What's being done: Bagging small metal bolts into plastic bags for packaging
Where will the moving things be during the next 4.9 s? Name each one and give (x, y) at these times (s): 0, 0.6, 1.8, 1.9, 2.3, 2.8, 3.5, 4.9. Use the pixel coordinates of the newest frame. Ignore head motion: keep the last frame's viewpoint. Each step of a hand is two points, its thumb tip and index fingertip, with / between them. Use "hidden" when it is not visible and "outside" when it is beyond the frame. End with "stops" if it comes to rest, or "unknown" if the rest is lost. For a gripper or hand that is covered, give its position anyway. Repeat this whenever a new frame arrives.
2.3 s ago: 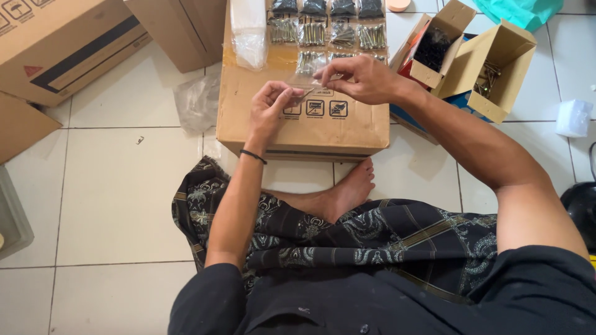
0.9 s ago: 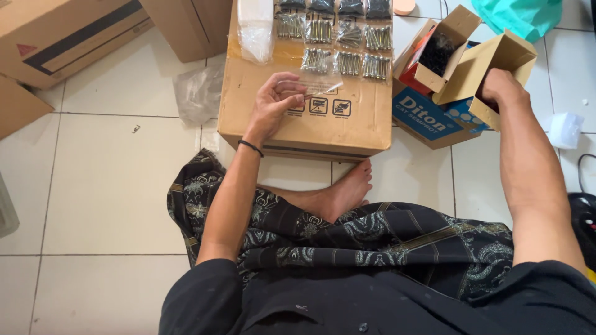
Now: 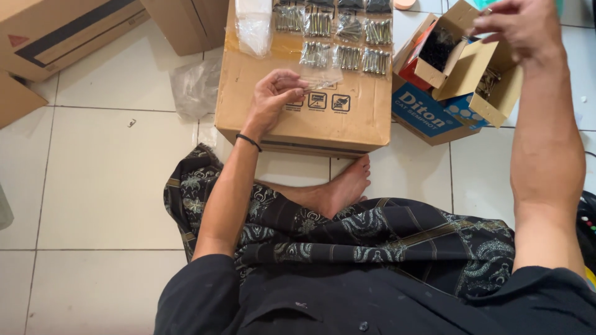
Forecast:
small clear plastic bag: (319, 80) (319, 77) (312, 78) (312, 77) (300, 77) (299, 77) (302, 67) (311, 79)
small bunch of metal bolts: (475, 33) (347, 65) (326, 67) (326, 69) (311, 76) (311, 75) (317, 61) (320, 75)
left hand: (300, 91)/(297, 77) (295, 83)/(298, 76) (293, 81)/(296, 74) stops
right hand: (475, 22)/(482, 16) (353, 67)/(346, 60) (338, 69)/(325, 64) (335, 73)/(322, 66) (317, 79)/(310, 62) (316, 87)/(306, 52) (329, 58)/(321, 52) (330, 67)/(323, 56)

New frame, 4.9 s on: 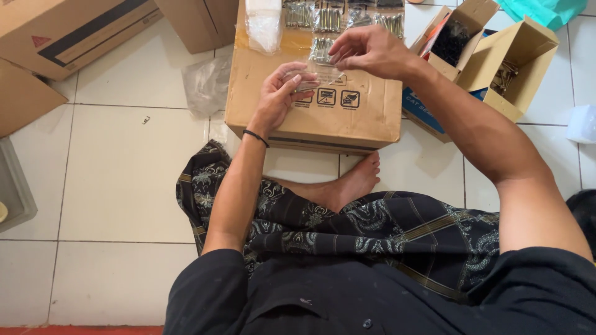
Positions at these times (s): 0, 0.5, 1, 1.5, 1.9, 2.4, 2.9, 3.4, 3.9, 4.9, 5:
small clear plastic bag: (319, 79) (308, 77) (313, 76) (322, 73) (321, 77) (319, 76) (316, 76) (316, 75) (317, 76) (309, 67) (311, 67)
small bunch of metal bolts: (328, 74) (320, 74) (317, 80) (320, 79) (318, 85) (318, 79) (314, 78) (316, 80) (316, 82) (304, 78) (306, 79)
left hand: (299, 79)/(305, 68) (301, 79)/(307, 68) (309, 88)/(310, 72) (309, 88)/(307, 75) (310, 91)/(308, 77) (314, 88)/(310, 74) (314, 92)/(313, 78) (315, 90)/(314, 76) (311, 86)/(312, 80) (295, 74)/(305, 75) (293, 72)/(305, 74)
right hand: (338, 66)/(331, 56) (326, 69)/(324, 63) (327, 70)/(323, 63) (334, 64)/(335, 43) (327, 86)/(321, 76) (324, 84)/(320, 76) (325, 80)/(320, 74) (324, 77)/(322, 74) (330, 75)/(331, 72) (510, 58)/(506, 67) (511, 73)/(503, 81)

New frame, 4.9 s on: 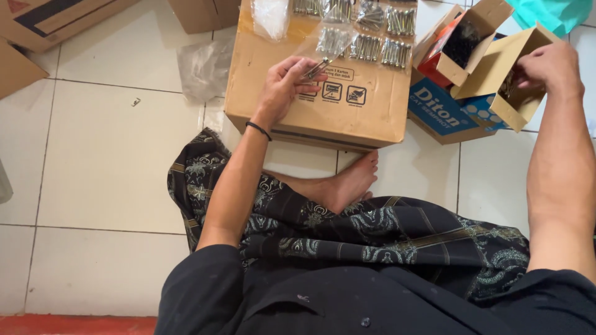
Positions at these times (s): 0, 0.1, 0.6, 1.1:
left hand: (306, 65)/(316, 66) (304, 63)/(315, 65) (316, 77)/(315, 64) (314, 76)/(311, 62)
right hand: (520, 63)/(515, 72) (519, 79)/(510, 87) (495, 78)/(506, 79) (502, 80)/(508, 84)

